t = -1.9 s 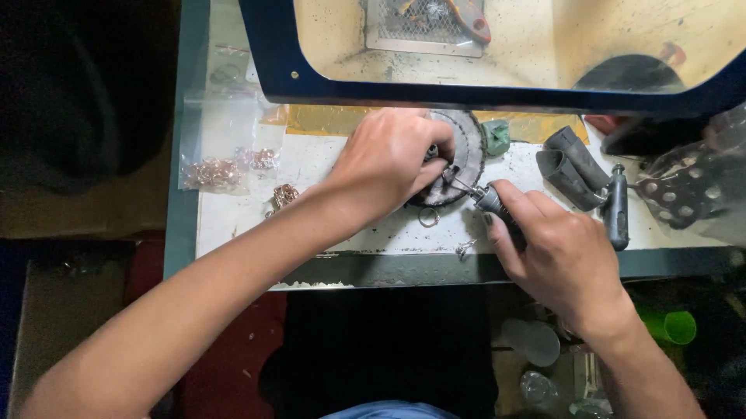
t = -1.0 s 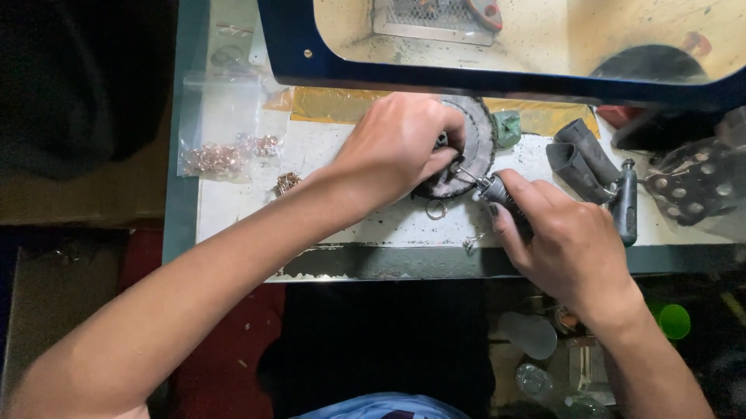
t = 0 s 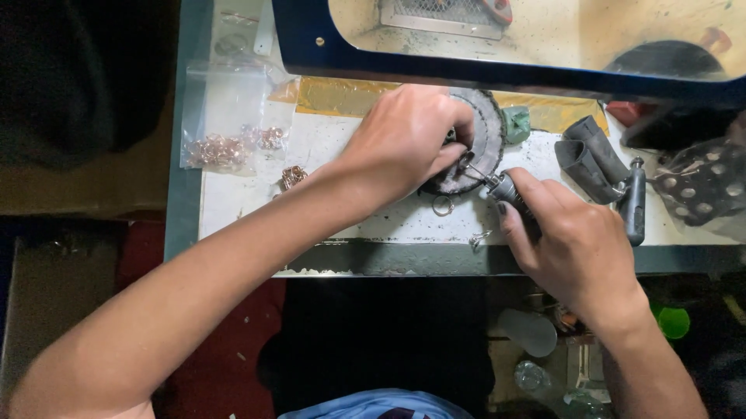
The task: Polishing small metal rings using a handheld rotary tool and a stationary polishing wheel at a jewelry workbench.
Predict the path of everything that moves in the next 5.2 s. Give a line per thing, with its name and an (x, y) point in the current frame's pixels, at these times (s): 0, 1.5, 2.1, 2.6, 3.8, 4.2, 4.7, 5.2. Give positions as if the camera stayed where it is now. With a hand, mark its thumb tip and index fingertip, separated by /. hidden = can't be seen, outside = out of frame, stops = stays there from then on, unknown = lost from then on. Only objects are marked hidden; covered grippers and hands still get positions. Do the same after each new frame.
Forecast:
handheld rotary tool: (509, 192) (522, 191) (512, 193) (522, 192) (692, 229) (649, 208) (665, 222) (661, 224)
small ornate metal ring: (464, 158) (467, 158) (464, 159) (467, 159) (476, 208) stops
black rubber finger guard: (585, 170) (585, 170) (585, 170) (585, 170) (585, 170) (585, 170) (611, 190) (566, 184)
left hand: (453, 151)/(458, 149) (444, 149)/(443, 147) (450, 148)/(445, 149) (452, 151)/(444, 147) (506, 175)/(517, 162) (571, 142)/(580, 137) (601, 195)/(598, 177) (546, 226)/(547, 204)
right hand: (510, 211)/(510, 170) (521, 206)/(525, 167) (512, 210)/(515, 168) (520, 206)/(524, 166) (686, 225)/(680, 212) (622, 211)/(656, 197) (622, 215)/(648, 202) (632, 212)/(658, 203)

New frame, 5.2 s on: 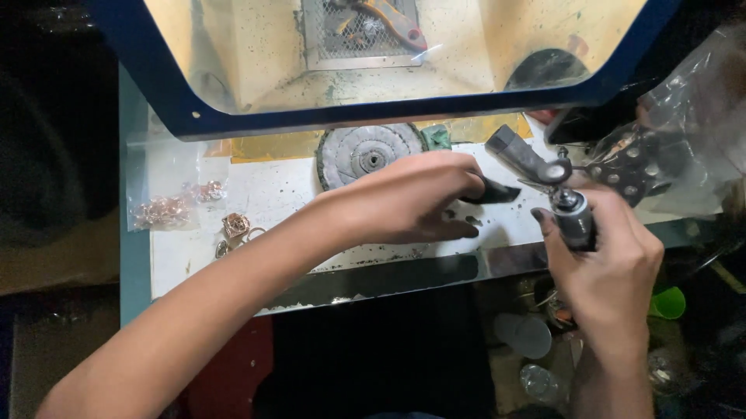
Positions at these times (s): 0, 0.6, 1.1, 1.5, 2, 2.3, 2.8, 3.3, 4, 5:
handheld rotary tool: (572, 218) (521, 168) (509, 245) (500, 251) (459, 247) (455, 229) (403, 183) (408, 191) (489, 191) (486, 176)
metal ring with setting: (419, 257) (419, 257) (419, 257) (419, 257) (419, 257) hidden hidden hidden hidden (386, 206)
black rubber finger guard: (490, 191) (399, 135) (447, 164) (457, 163) (324, 163) (339, 201) (364, 192) (378, 193) stops
black rubber finger guard: (519, 154) (519, 154) (443, 220) (430, 218) (321, 218) (345, 269) (379, 240) (383, 235) (388, 230) (381, 226)
left hand: (471, 234)/(472, 213) (393, 181)/(382, 175) (423, 217)/(439, 203) (436, 222)/(463, 202) (335, 206)/(344, 172) (304, 247)/(332, 223) (343, 234)/(350, 231) (349, 225)/(362, 222) (352, 224)/(358, 243) (335, 208)/(363, 227)
right hand: (545, 210)/(567, 198) (521, 183)/(537, 155) (484, 243)/(492, 221) (467, 242)/(482, 223) (442, 258)/(447, 236) (431, 244)/(448, 228) (383, 203)/(403, 189) (385, 207)/(407, 194) (486, 200)/(497, 172) (482, 187)/(493, 170)

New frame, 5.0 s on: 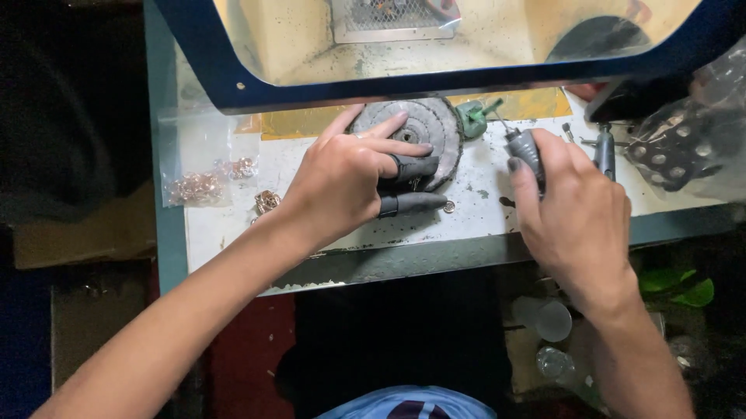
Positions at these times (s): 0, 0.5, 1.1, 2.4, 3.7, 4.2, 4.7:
handheld rotary tool: (525, 152) (465, 205) stops
left hand: (365, 184)/(395, 204) (367, 186)/(358, 201) (365, 186)/(373, 208) (363, 186)/(362, 202) (366, 181)/(367, 207) (367, 182)/(370, 205) (375, 182)/(384, 207)
right hand: (520, 163)/(531, 146) (459, 221)/(463, 184) (459, 223)/(465, 188) (459, 220)/(465, 181) (463, 225)/(467, 184) stops

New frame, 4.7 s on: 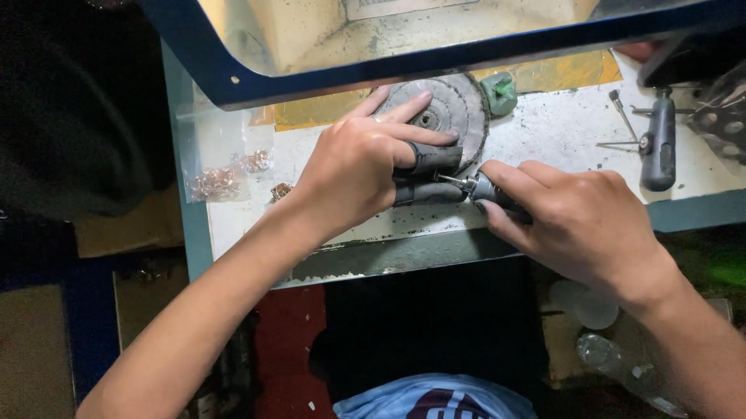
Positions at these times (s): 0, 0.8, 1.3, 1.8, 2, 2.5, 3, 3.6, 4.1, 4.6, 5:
handheld rotary tool: (488, 190) (483, 187) (487, 190) (490, 189) (521, 191) (485, 190) (484, 189) (487, 188) (489, 190) (546, 185) (555, 184)
metal ring with setting: (435, 176) (433, 175) (434, 176) (436, 176) (435, 173) (433, 176) (432, 175) (433, 175) (434, 174) (432, 173) (413, 186)
black rubber finger guard: (435, 157) (434, 157) (434, 157) (433, 157) (434, 156) (431, 157) (432, 156) (434, 155) (433, 155) (432, 155) (391, 192)
black rubber finger guard: (427, 193) (424, 192) (426, 193) (428, 194) (429, 193) (424, 193) (424, 193) (428, 192) (427, 191) (428, 193) (394, 231)
left hand: (390, 169)/(399, 195) (380, 164)/(390, 192) (403, 163)/(437, 170) (378, 169)/(386, 191) (379, 164)/(382, 191) (402, 165)/(422, 177) (395, 163)/(411, 183) (440, 183)/(453, 159) (429, 176)/(439, 169) (417, 181)/(431, 173) (409, 233)/(369, 233)
right hand: (492, 212)/(490, 166) (484, 209)/(483, 161) (487, 210)/(490, 166) (490, 213)/(493, 166) (517, 213)/(522, 165) (483, 212)/(488, 166) (483, 210)/(483, 162) (487, 208)/(486, 162) (485, 211)/(491, 165) (538, 204)/(543, 159) (541, 201)/(549, 157)

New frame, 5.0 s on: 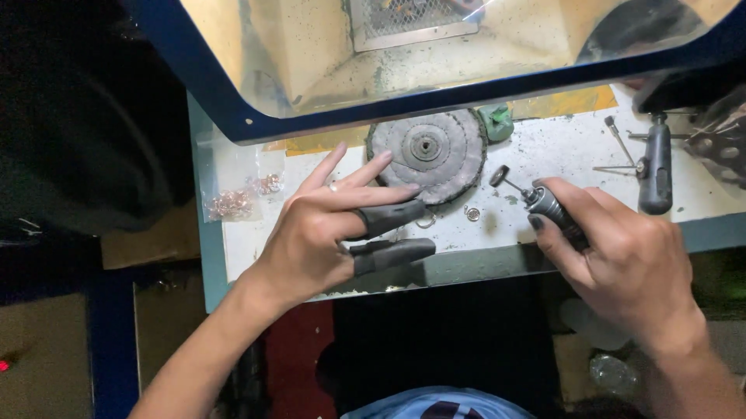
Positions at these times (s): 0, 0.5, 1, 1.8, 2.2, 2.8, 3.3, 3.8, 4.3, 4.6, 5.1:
handheld rotary tool: (550, 208) (548, 206) (560, 245) (537, 280) (431, 219) (450, 203) (454, 193) (471, 170) (461, 184) (463, 191) (539, 200)
metal ring with setting: (413, 209) (390, 224) (390, 224) (390, 224) (390, 224) (390, 224) (390, 224) hidden hidden hidden hidden
plain metal ring: (425, 219) (425, 219) (425, 219) (425, 219) hidden hidden hidden (443, 189) (438, 194) hidden hidden
black rubber finger guard: (390, 216) (331, 241) (367, 333) (447, 340) (390, 336) (372, 319) (357, 292) (411, 178) (423, 184) stops
black rubber finger guard: (393, 254) (346, 298) (372, 363) (443, 384) (387, 377) (376, 361) (373, 324) (421, 234) (424, 225) (423, 225) (431, 223)
left hand: (407, 255)/(369, 256) (360, 296)/(356, 236) (375, 350)/(386, 334) (444, 374)/(441, 346) (404, 354)/(408, 342) (396, 342)/(390, 319) (360, 310)/(366, 288) (383, 226)/(402, 219) (398, 210)/(416, 207) (423, 219)/(427, 209) (392, 218)/(395, 238)
right hand: (538, 225)/(545, 182) (540, 216)/(547, 175) (536, 262)/(536, 240) (503, 298)/(505, 281) (416, 229)/(433, 207) (452, 207)/(444, 190) (446, 199)/(443, 179) (450, 196)/(457, 185) (438, 205)/(450, 201) (447, 208)/(451, 184) (528, 216)/(555, 186)

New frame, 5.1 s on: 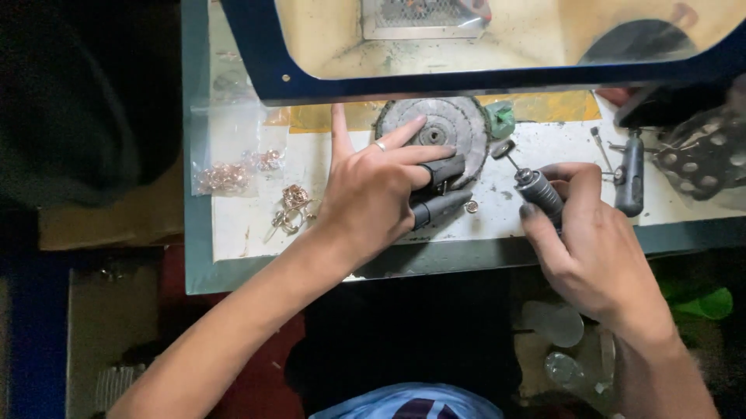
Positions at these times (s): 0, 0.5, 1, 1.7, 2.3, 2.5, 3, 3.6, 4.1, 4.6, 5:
handheld rotary tool: (540, 194) (539, 163) (544, 160) (489, 206) stops
left hand: (400, 203)/(406, 220) (397, 195)/(407, 222) (400, 195)/(412, 214) (396, 178)/(395, 199) (390, 181)/(393, 194) (392, 183)/(397, 197) (420, 186)/(415, 200) (406, 183)/(400, 198) (403, 182)/(418, 200) (412, 184)/(411, 199) (416, 186)/(421, 201)
right hand: (530, 208)/(553, 183) (533, 172)/(544, 152) (536, 169)/(550, 155) (479, 220)/(487, 183) stops

